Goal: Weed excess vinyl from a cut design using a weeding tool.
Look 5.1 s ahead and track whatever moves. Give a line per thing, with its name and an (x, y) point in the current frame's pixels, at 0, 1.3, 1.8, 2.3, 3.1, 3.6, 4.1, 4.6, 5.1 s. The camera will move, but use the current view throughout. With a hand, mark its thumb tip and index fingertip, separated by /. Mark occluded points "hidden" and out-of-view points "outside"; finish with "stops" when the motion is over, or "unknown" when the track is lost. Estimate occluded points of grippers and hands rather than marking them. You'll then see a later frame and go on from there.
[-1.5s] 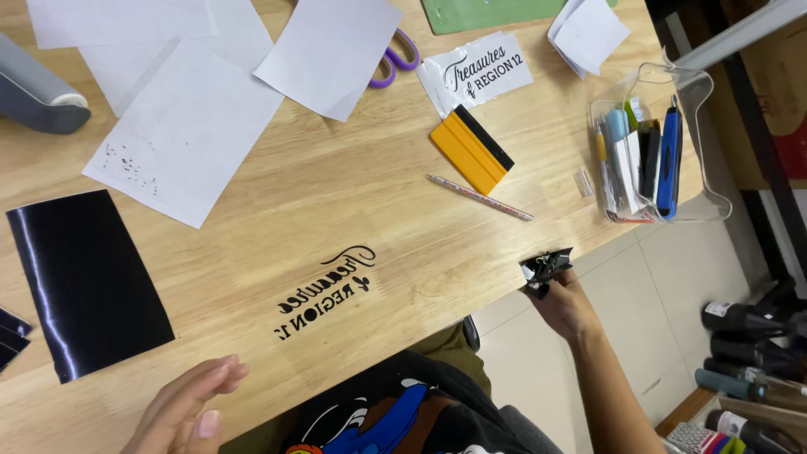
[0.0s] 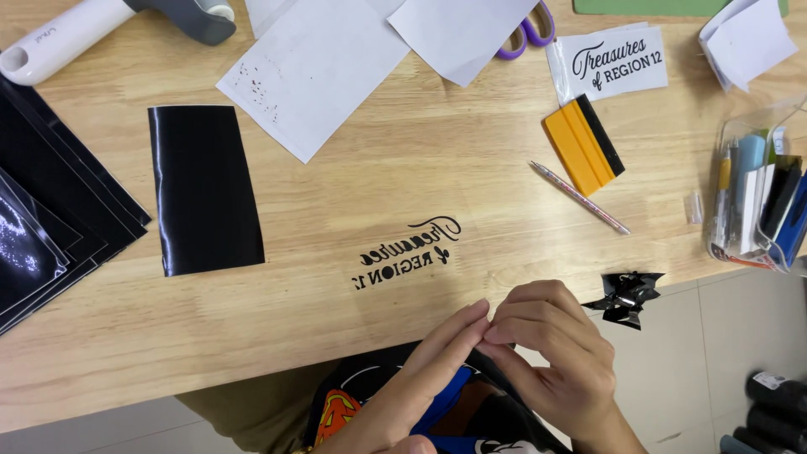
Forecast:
glittery weeding pen: (580, 198) (580, 198) (580, 198) (580, 198) (516, 238) (545, 242) (566, 248) (518, 296) (458, 282)
left hand: (423, 444)/(486, 323) (285, 379)/(324, 289) (324, 340)/(316, 296) (365, 312)/(342, 265) (386, 270)/(363, 210) (385, 261)/(362, 202) (391, 257)/(366, 192) (406, 249)/(388, 159) (405, 241)/(391, 189)
right hand: (477, 338)/(492, 333) (655, 293)/(651, 293) (685, 282)/(681, 258) (622, 242)/(628, 220) (535, 231)/(538, 207) (540, 231)/(526, 218) (611, 212)/(555, 219) (485, 260)/(488, 281) (428, 262)/(437, 255)

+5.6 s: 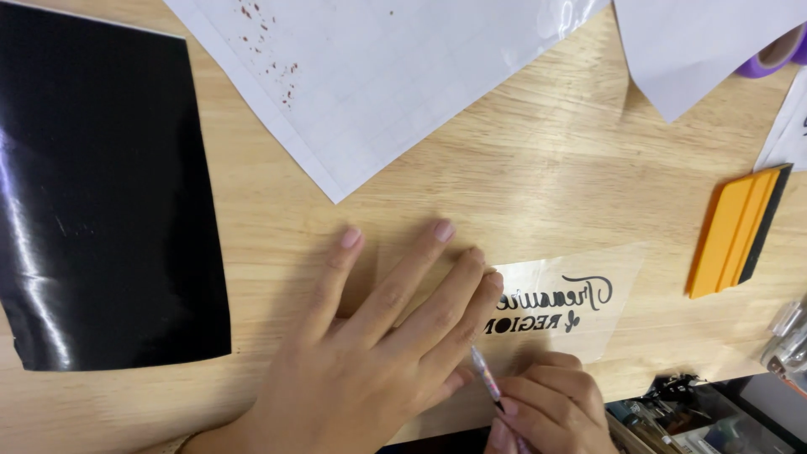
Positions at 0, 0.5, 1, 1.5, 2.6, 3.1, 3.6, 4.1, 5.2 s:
glittery weeding pen: (502, 406) (494, 407) (493, 407) (492, 405) (521, 385) (520, 382) (535, 385) (524, 385) (523, 386)
left hand: (486, 338)/(489, 271) (480, 327)/(486, 271) (476, 316)/(488, 266) stops
right hand: (491, 418)/(500, 400) (485, 414)/(492, 397) (488, 416)/(493, 403) (485, 412)/(492, 402) (510, 383)/(524, 381) (508, 384)/(525, 377) (526, 392)/(539, 382) (513, 385)/(527, 383) (513, 387)/(527, 384)

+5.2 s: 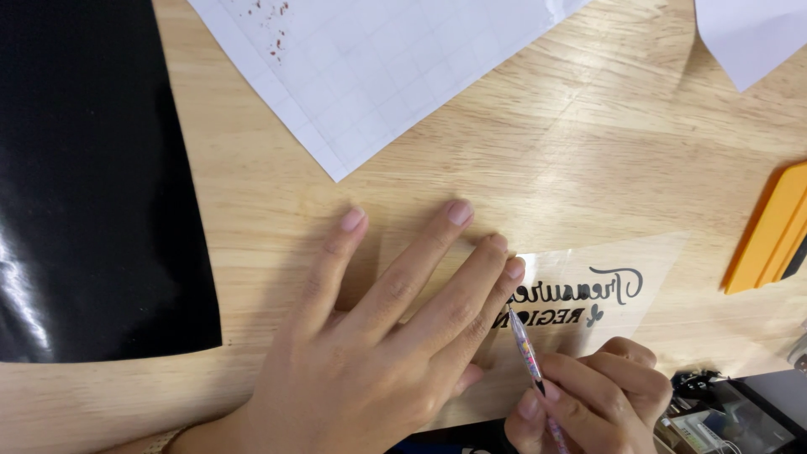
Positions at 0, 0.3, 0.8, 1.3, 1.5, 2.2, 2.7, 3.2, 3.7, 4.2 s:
glittery weeding pen: (540, 385) (542, 381) (543, 379) (544, 377) (545, 376) (639, 386) (614, 347) (607, 353) (711, 354) (559, 381)
left hand: (497, 315)/(514, 261) (496, 313)/(513, 259) (499, 315)/(512, 260) (501, 316)/(513, 259) (502, 319)/(515, 258) (501, 324)/(515, 260) (496, 320)/(512, 266) (491, 318)/(499, 262) (492, 321)/(511, 267) (483, 346)/(517, 265)
right hand: (530, 388)/(547, 385) (532, 386)/(548, 385) (532, 383)/(548, 382) (532, 384)/(547, 379) (530, 384)/(547, 377) (537, 386)/(559, 345) (535, 309)/(541, 343) (505, 349)/(560, 396) (636, 341)/(651, 360) (544, 390)/(551, 375)

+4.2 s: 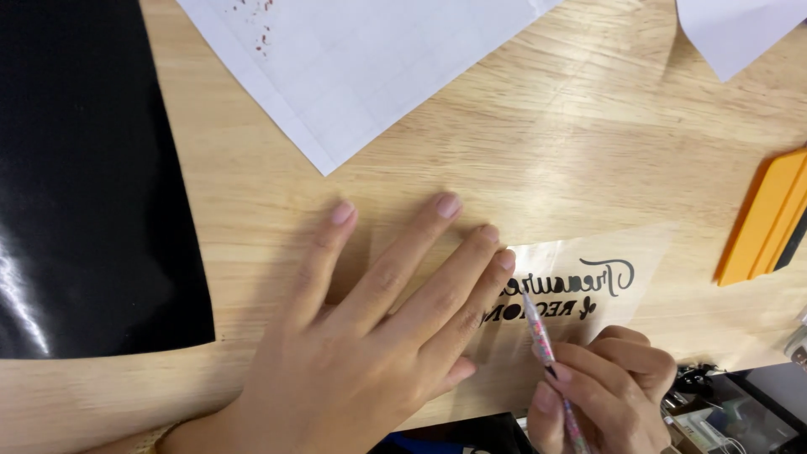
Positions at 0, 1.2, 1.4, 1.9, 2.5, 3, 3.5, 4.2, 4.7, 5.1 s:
left hand: (477, 337)/(506, 255) (471, 342)/(505, 254) (472, 348)/(506, 255) (469, 347)/(507, 256) (471, 347)/(507, 253) (467, 346)/(503, 255) (466, 349)/(521, 255) (471, 344)/(515, 257) (468, 348)/(521, 254) (464, 348)/(520, 255)
right hand: (537, 380)/(545, 366) (540, 379)/(551, 368) (538, 379)/(549, 369) (543, 383)/(552, 370) (538, 378)/(550, 365) (544, 384)/(551, 369) (543, 383)/(549, 365) (547, 384)/(553, 364) (546, 384)/(550, 367) (560, 381)/(555, 371)

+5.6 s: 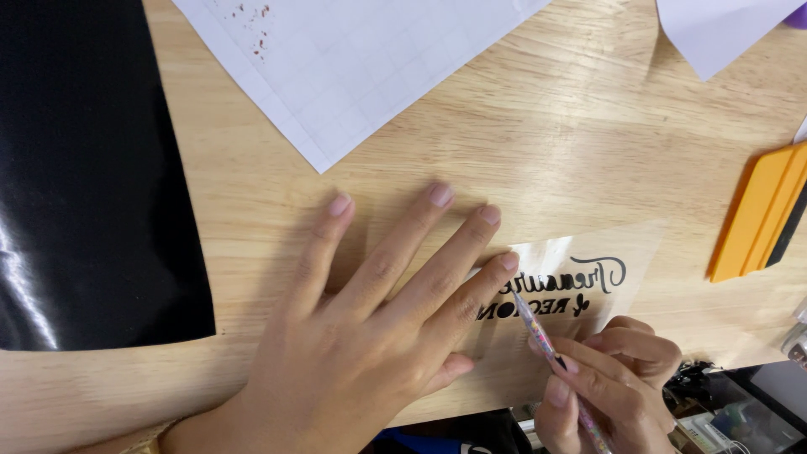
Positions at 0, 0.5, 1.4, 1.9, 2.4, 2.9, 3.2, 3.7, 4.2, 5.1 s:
glittery weeding pen: (560, 363) (554, 362) (557, 361) (558, 363) (553, 359) (554, 358) (563, 367) (573, 386) (566, 383) (586, 395)
right hand: (556, 377)/(558, 365) (548, 374)/(553, 364) (552, 379)/(553, 363) (553, 378)/(553, 361) (544, 373)/(551, 356) (547, 373)/(554, 362) (554, 379)/(551, 357) (592, 400)/(584, 383) (574, 396)/(578, 387) (593, 425)/(606, 407)

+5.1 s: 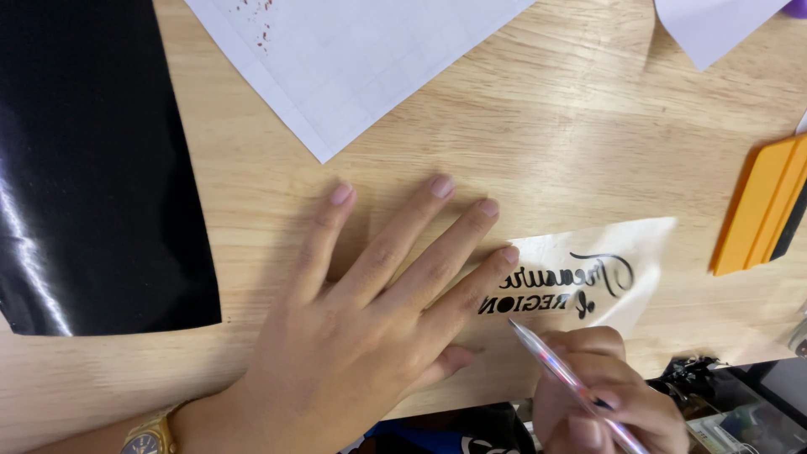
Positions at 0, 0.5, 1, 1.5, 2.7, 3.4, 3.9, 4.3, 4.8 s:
glittery weeding pen: (583, 393) (651, 429) (518, 381) (547, 385) outside outside outside outside outside
left hand: (465, 346)/(517, 243) (469, 349)/(512, 252) (460, 347)/(511, 249) (457, 355)/(510, 248) (482, 412)/(484, 443) outside outside outside outside
right hand: (590, 423)/(602, 405) (609, 411)/(637, 432) (517, 420)/(508, 404) (580, 440)/(547, 391) outside/(627, 434) outside outside outside outside

